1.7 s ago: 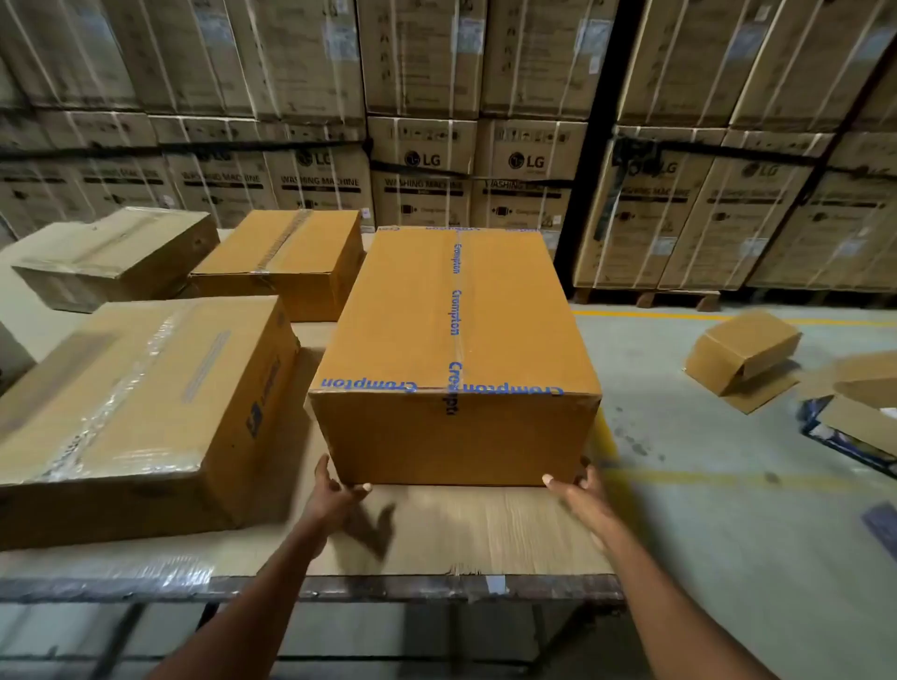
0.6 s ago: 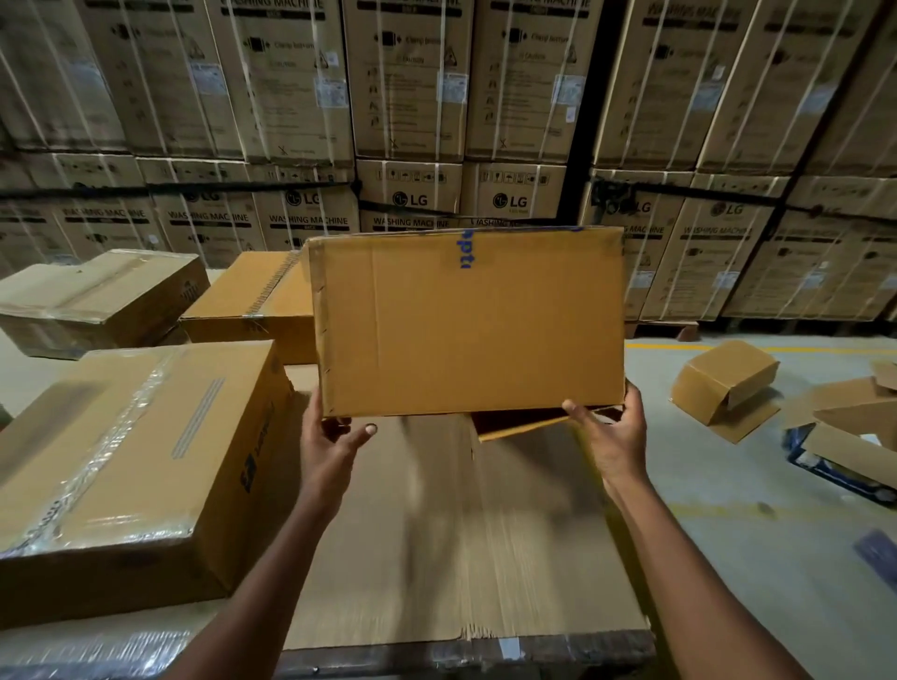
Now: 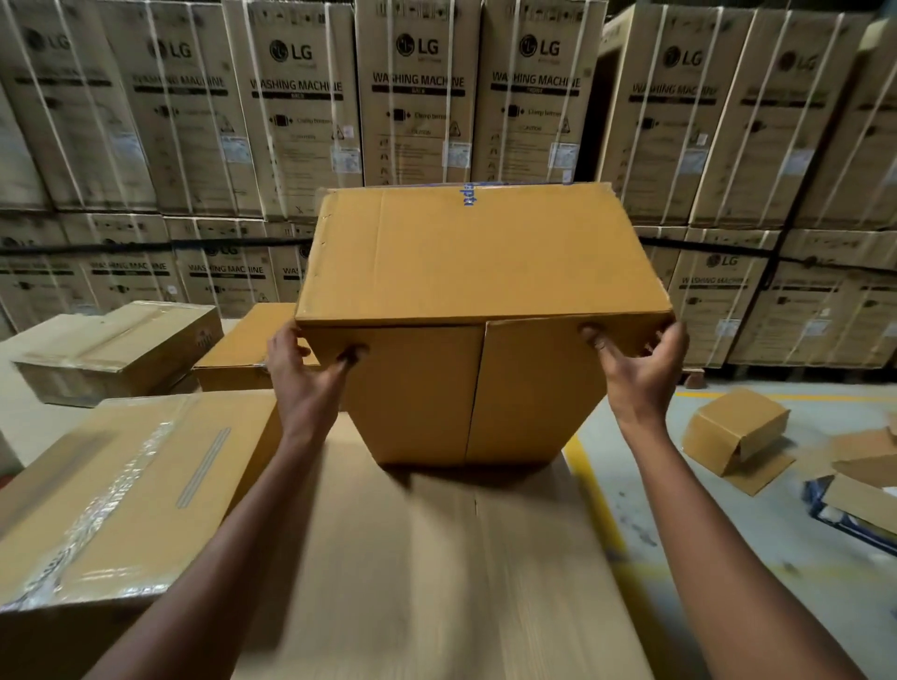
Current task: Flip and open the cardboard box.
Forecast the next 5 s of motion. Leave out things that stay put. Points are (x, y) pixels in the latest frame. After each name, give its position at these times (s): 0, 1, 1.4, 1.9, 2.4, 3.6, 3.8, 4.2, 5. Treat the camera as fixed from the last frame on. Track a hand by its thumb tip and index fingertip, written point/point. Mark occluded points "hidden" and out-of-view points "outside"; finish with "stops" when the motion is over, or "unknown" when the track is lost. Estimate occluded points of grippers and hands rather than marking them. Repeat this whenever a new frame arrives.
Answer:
large orange-brown cardboard box: (479, 320) (476, 375) (474, 364) (471, 398) (471, 463) (514, 533) (515, 548) (519, 555) (523, 563)
left hand: (361, 345)/(314, 315) (401, 425)/(364, 394) (398, 426)/(361, 404) (382, 424)/(363, 395) (383, 441)/(362, 431) (364, 563)/(361, 548) (367, 579)/(365, 556) (370, 579)/(369, 558) (372, 586)/(366, 561)
right hand: (589, 326)/(641, 318) (540, 437)/(580, 408) (544, 421)/(585, 420) (549, 417)/(585, 398) (551, 440)/(583, 433) (659, 582)/(655, 537) (670, 592)/(660, 553) (672, 592)/(663, 561) (680, 600)/(668, 565)

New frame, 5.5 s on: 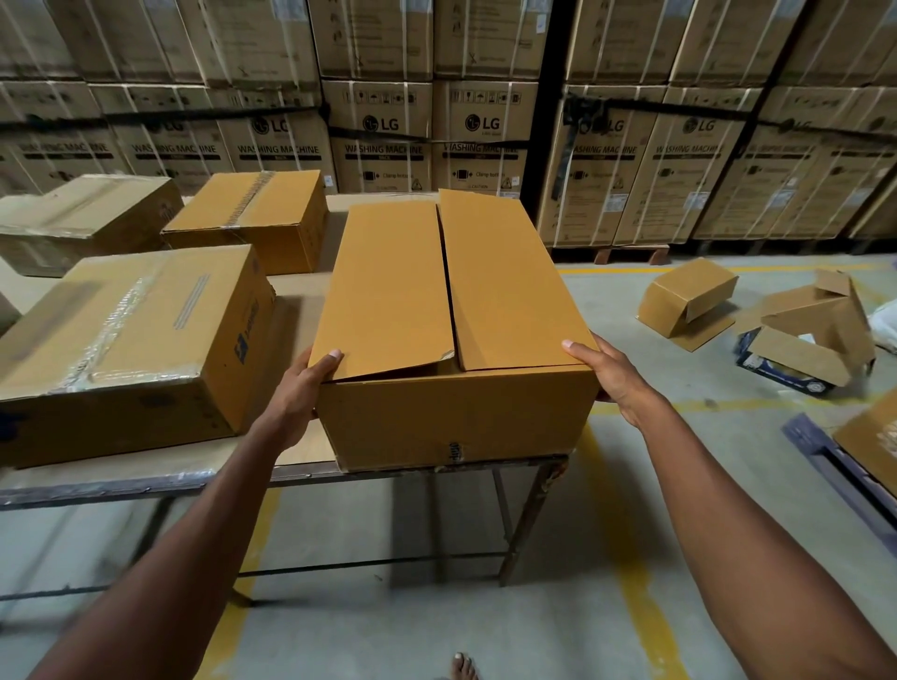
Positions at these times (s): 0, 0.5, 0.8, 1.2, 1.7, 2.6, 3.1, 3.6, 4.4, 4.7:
large orange-brown cardboard box: (451, 334) (451, 334) (450, 334) (455, 331) (470, 308) (454, 330) (451, 328) (429, 320) (444, 324) (445, 334)
left hand: (337, 348)/(336, 343) (415, 345)/(404, 320) (435, 337)/(433, 332) (489, 258)/(472, 248) (700, 200)/(680, 180) (568, 281)/(556, 275) (456, 299)/(449, 283) (237, 215)/(257, 205) (319, 301)/(320, 293) (389, 298)/(388, 289)
right hand: (562, 340)/(567, 333) (484, 351)/(501, 319) (455, 357)/(466, 312) (507, 332)/(505, 292) (663, 273)/(688, 249) (607, 290)/(603, 275) (430, 239)/(420, 252) (255, 211)/(262, 191) (321, 305)/(319, 294) (443, 292)/(450, 285)

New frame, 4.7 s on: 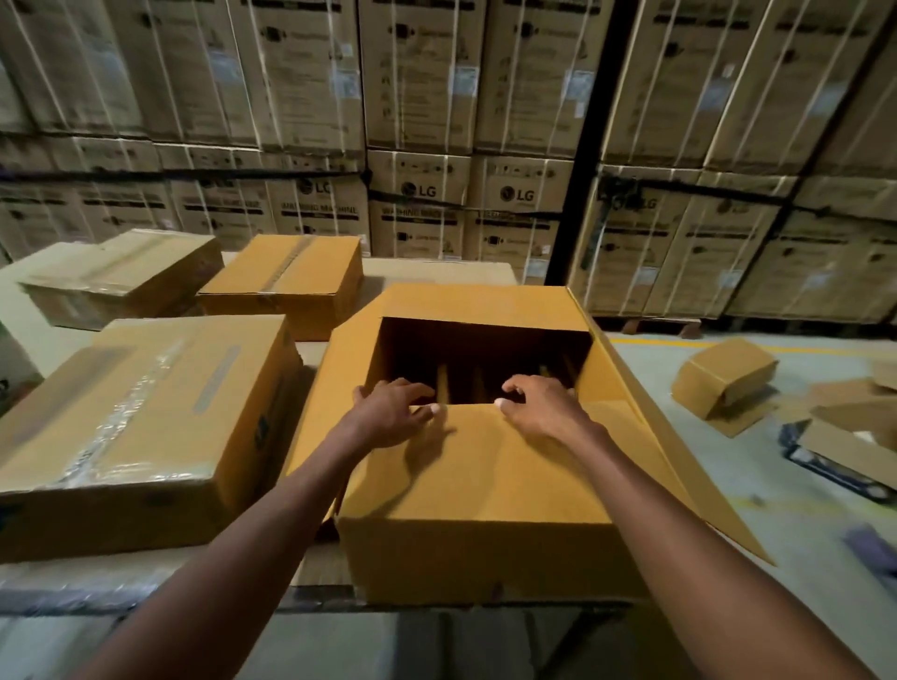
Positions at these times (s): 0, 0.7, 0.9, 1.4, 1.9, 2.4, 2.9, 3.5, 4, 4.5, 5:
large orange-brown cardboard box: (491, 442) (507, 444) (517, 457) (503, 475) (494, 440) (511, 465) (496, 449) (486, 402) (480, 402) (481, 413) (482, 438)
left hand: (435, 406)/(433, 390) (440, 317)/(442, 322) (428, 344)/(434, 351) (468, 556)/(484, 491) (477, 544)/(476, 516) (523, 520)/(505, 479) (476, 377)/(472, 353) (450, 302)/(441, 262) (443, 303)/(440, 274) (444, 306)/(437, 279) (467, 322)/(460, 309)
right hand: (495, 400)/(501, 389) (577, 318)/(566, 326) (605, 353)/(576, 358) (572, 570)/(531, 492) (548, 551)/(523, 515) (536, 531)/(515, 474) (514, 394)/(512, 360) (513, 311)/(512, 263) (504, 311)/(504, 270) (502, 311)/(503, 277) (515, 332)/(522, 296)

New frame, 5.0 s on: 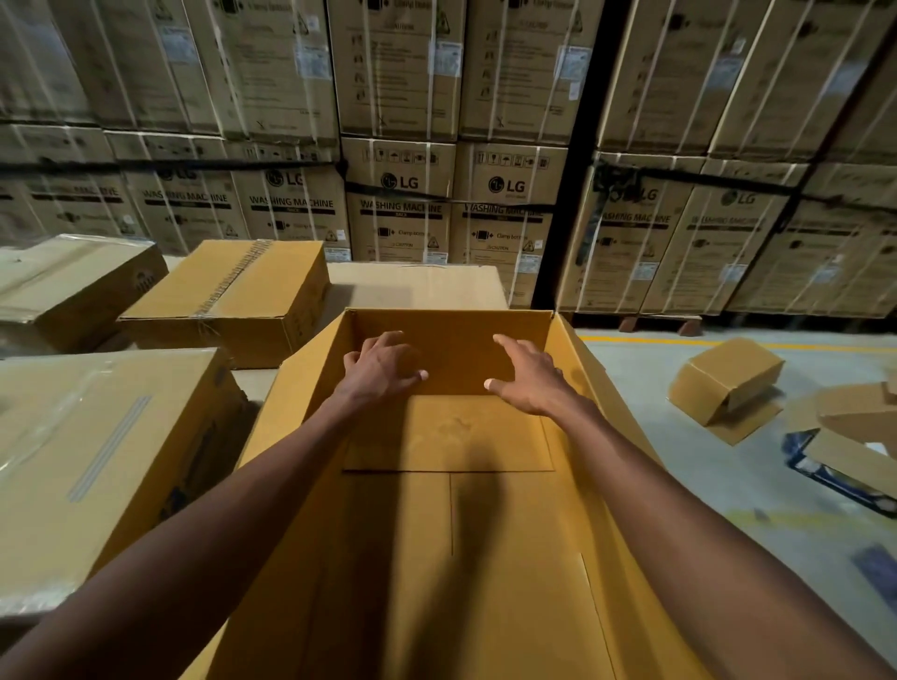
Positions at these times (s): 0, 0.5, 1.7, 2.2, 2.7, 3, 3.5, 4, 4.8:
tan cardboard box with blue logo: (91, 477) (91, 477) (91, 477) (91, 477) (103, 499) (108, 495) (78, 422) (58, 411) (142, 413)
left hand: (425, 373)/(419, 351) (427, 523)/(418, 501) outside outside outside outside outside outside outside
right hand: (487, 383)/(497, 333) (500, 517)/(506, 464) outside outside/(128, 519) (116, 640)/(139, 625) (51, 663)/(132, 615) outside/(29, 489) outside (27, 529)/(146, 490)

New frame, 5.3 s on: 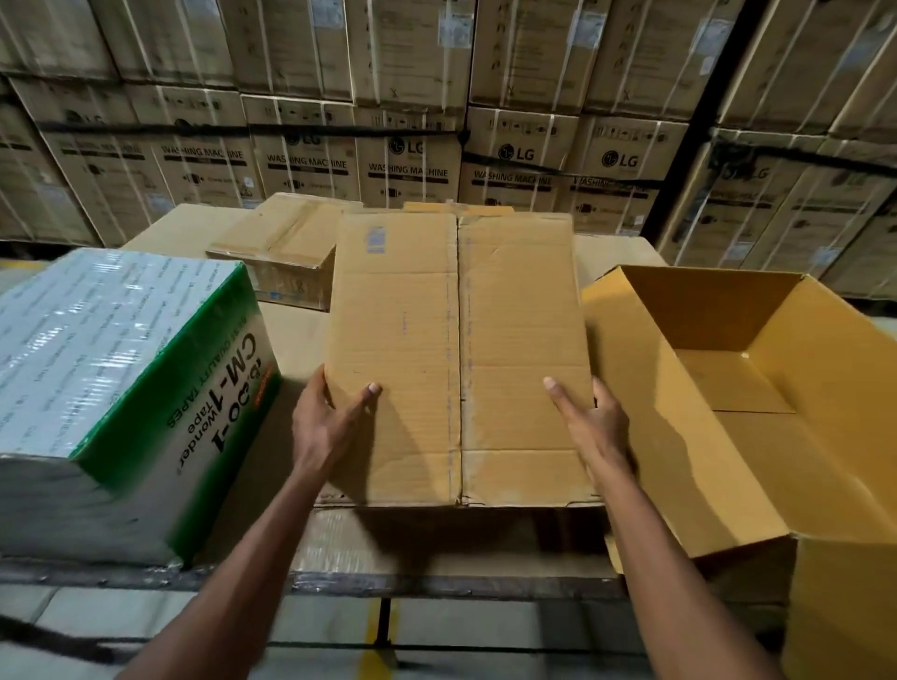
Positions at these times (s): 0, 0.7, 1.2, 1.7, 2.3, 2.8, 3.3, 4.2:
tan cardboard box with blue logo: (460, 365) (445, 438) (442, 439) (421, 441) (421, 444) (435, 435) (447, 443) (442, 438)
left hand: (378, 385)/(340, 369) (392, 433)/(354, 387) (449, 479)/(439, 434) (309, 447)/(278, 407) (220, 507)/(109, 511) (436, 480)/(441, 449) (556, 392)/(543, 352) (466, 448)/(467, 432)
right hand: (549, 378)/(575, 381) (524, 429)/(557, 404) (442, 426)/(443, 408) (304, 393)/(298, 386) (268, 475)/(261, 455) (440, 484)/(440, 459) (552, 398)/(550, 372) (524, 454)/(530, 448)

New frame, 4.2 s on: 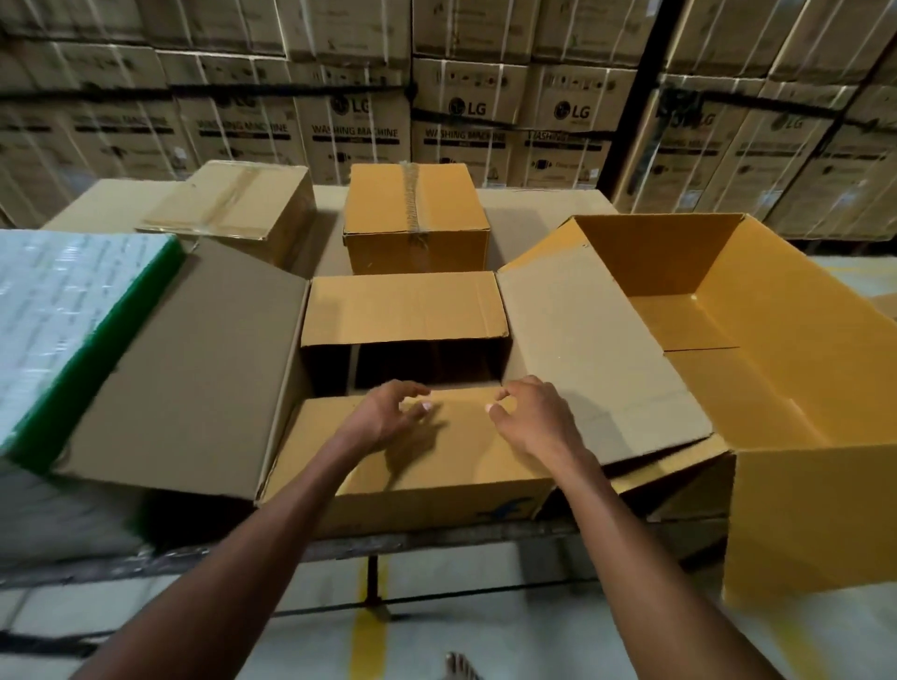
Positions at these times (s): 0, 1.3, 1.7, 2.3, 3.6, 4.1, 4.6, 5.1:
tan cardboard box with blue logo: (406, 400) (409, 411) (409, 440) (407, 430) (417, 391) (415, 403) (415, 403) (405, 411)
left hand: (430, 406)/(431, 392) (340, 387)/(337, 385) (361, 524)/(378, 474) (405, 496)/(406, 484) (399, 297)/(384, 258) (401, 315)/(388, 283) (334, 427)/(320, 416) (283, 477)/(277, 464)
right hand: (487, 406)/(493, 400) (485, 379)/(471, 369) (483, 522)/(464, 459) (432, 497)/(440, 476) (434, 303)/(433, 256) (440, 325)/(446, 284) (487, 418)/(502, 377) (540, 475)/(558, 434)

